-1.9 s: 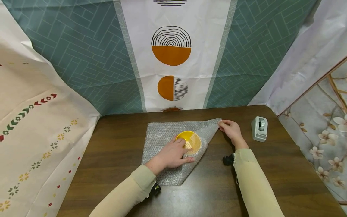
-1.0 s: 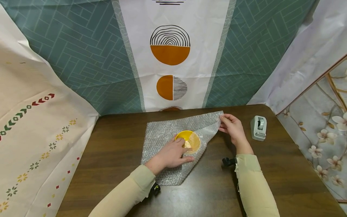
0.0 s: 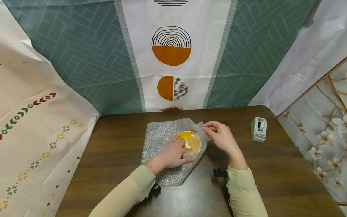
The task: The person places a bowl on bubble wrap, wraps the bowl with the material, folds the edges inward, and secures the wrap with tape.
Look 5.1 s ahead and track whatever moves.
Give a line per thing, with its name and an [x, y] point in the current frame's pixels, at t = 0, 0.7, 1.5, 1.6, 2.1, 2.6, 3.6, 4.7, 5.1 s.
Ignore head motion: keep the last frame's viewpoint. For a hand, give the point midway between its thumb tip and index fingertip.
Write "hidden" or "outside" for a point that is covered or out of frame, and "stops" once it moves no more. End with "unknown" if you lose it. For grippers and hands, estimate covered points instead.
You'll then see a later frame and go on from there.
left hand: [192, 155] [190, 155] [187, 155] [187, 155] [186, 155] [186, 155] [181, 152] [184, 157] [183, 157]
right hand: [202, 129] [198, 131] [189, 139] [189, 139] [186, 144] [185, 146] [183, 148] [188, 152] [188, 155]

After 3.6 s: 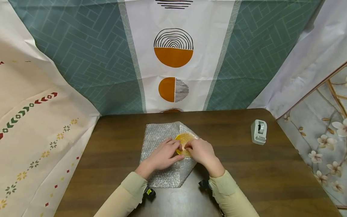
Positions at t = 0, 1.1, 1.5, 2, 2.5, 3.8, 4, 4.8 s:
left hand: [181, 154] [184, 158] [183, 159] [180, 153] [143, 128] [165, 123] [167, 124] [175, 132]
right hand: [184, 149] [189, 153] [188, 157] [190, 159] [188, 159] [183, 158] stops

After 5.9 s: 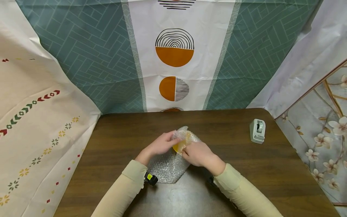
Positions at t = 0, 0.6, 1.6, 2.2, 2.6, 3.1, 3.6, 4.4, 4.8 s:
left hand: [180, 139] [182, 142] [182, 149] [181, 153] [183, 154] [185, 155] [186, 157] [183, 157] [183, 157]
right hand: [184, 155] [188, 152] [189, 153] [189, 150] [188, 149] [190, 153] [190, 153] [189, 152] [188, 150]

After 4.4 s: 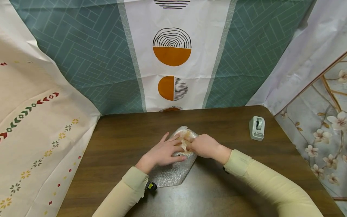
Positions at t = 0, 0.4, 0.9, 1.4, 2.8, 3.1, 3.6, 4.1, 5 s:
bubble wrap sheet: [173, 157] [174, 158] [174, 158] [172, 160] [171, 158] [171, 158] [170, 158] [171, 155] [177, 148]
left hand: [183, 155] [183, 155] [181, 155] [171, 152] [141, 163] [140, 163] [140, 166] [139, 161] [158, 147]

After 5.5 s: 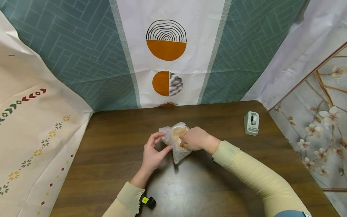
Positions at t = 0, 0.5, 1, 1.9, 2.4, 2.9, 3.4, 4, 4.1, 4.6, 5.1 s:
left hand: [166, 141] [172, 138] [174, 137] [178, 136] [180, 136] [182, 138] stops
right hand: [182, 147] [183, 148] [186, 148] [189, 142] [191, 140] [192, 140] [191, 141] [209, 131] [226, 124] [256, 124] [252, 126]

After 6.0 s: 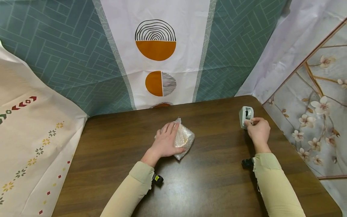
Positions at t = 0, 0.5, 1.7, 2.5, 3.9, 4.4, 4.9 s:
pale tape dispenser: [247, 118] [247, 118] [247, 118] [246, 117] [236, 118] [242, 118] [247, 118]

